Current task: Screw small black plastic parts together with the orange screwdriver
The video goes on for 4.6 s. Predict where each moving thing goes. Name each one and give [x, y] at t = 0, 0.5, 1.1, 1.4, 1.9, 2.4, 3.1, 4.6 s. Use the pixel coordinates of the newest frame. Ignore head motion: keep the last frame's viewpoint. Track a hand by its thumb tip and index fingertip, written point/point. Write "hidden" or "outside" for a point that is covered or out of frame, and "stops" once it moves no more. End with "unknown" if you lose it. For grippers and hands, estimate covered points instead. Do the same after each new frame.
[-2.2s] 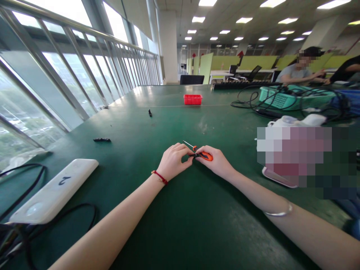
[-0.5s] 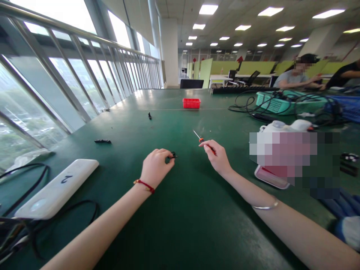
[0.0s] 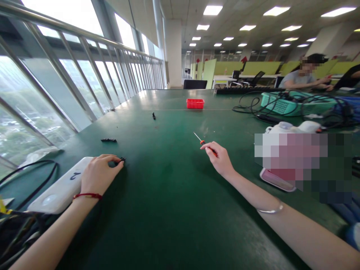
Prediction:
orange screwdriver: [206, 146] [199, 153] [189, 164] [189, 164] [189, 164] [189, 164] [193, 158] [210, 153]
small black plastic part: [120, 160] [120, 160] [120, 159] [120, 160] [122, 159] [123, 158] [155, 164] [187, 162]
left hand: [122, 162]/[120, 164] [118, 161]/[115, 162] [118, 161]/[116, 161] [119, 160]/[117, 162] [123, 158]/[117, 161] [124, 157]/[118, 160] [155, 165]/[153, 165] [189, 164]/[191, 163]
right hand: [206, 149]/[201, 151] [200, 157]/[195, 159] [192, 173]/[187, 173] [192, 173]/[187, 173] [192, 173]/[187, 173] [192, 173]/[187, 173] [193, 168]/[188, 164] [203, 152]/[209, 154]

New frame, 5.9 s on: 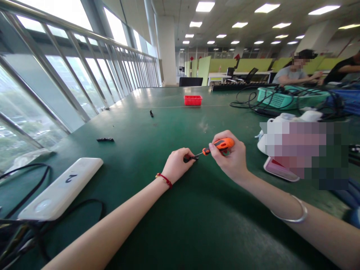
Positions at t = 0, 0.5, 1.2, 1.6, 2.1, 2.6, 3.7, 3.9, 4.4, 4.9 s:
orange screwdriver: [216, 147] [222, 142] [223, 140] [217, 142] [217, 142] [218, 142] [218, 148] [219, 142] [223, 152] [221, 156]
right hand: [210, 146]/[216, 148] [217, 139]/[223, 143] [215, 139]/[221, 140] [211, 141]/[217, 143] [212, 140]/[217, 142] [213, 140]/[218, 143] [211, 142]/[216, 146] [218, 143]/[226, 134] [230, 149]/[231, 146] [225, 161]/[227, 152]

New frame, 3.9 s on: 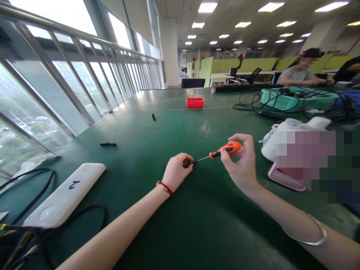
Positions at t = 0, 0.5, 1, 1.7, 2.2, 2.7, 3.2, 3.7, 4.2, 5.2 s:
orange screwdriver: [223, 151] [226, 161] [225, 165] [224, 168] [225, 167] [227, 170] [227, 169] [228, 164] [228, 168] [224, 165]
right hand: [222, 151]/[229, 143] [233, 158]/[234, 154] [229, 170]/[231, 162] [227, 172]/[230, 162] [228, 171]/[230, 161] [230, 166]/[232, 157] [229, 165]/[228, 160] [228, 166]/[231, 157] [226, 166]/[231, 156] [225, 171]/[228, 157]

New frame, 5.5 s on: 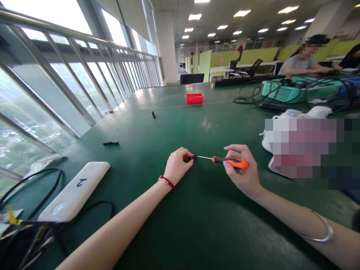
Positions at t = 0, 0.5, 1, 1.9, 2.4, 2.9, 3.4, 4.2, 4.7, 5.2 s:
orange screwdriver: [225, 161] [225, 160] [225, 165] [225, 165] [222, 159] [226, 169] [225, 170] [224, 170] [223, 161] [224, 168]
right hand: [224, 163]/[226, 152] [223, 165]/[227, 149] [221, 164]/[224, 152] [220, 165]/[221, 157] [221, 166]/[224, 153] [219, 167]/[220, 168] [218, 168]/[218, 172] [219, 168]/[221, 164] [219, 169]/[226, 155] [218, 171]/[223, 153]

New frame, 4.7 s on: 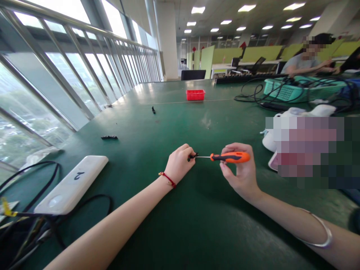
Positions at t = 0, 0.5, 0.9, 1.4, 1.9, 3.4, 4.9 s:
orange screwdriver: [224, 157] [225, 164] [225, 168] [225, 167] [224, 166] [219, 154] [204, 154]
small black plastic part: [192, 157] [192, 157] [192, 157] [192, 156] [192, 156] [204, 155] [197, 155]
left hand: [192, 159]/[194, 160] [192, 159]/[194, 160] [192, 159]/[194, 159] [192, 159]/[194, 160] [192, 159]/[194, 159] [207, 159]/[207, 158] [193, 156]/[195, 156]
right hand: [220, 165]/[227, 151] [218, 167]/[225, 149] [218, 166]/[223, 154] [218, 165]/[219, 160] [218, 167]/[220, 156] [213, 160]/[209, 156] [197, 159]/[198, 156]

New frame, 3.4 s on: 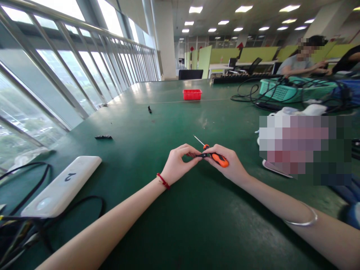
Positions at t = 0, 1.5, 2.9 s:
orange screwdriver: [213, 154] [199, 154] [199, 149]
small black plastic part: [198, 155] [192, 155] [190, 151]
left hand: [201, 158]/[201, 157] [188, 156]/[190, 156] [188, 154]/[189, 152]
right hand: [207, 160]/[203, 156] [192, 159]/[193, 156] [194, 155]/[192, 153]

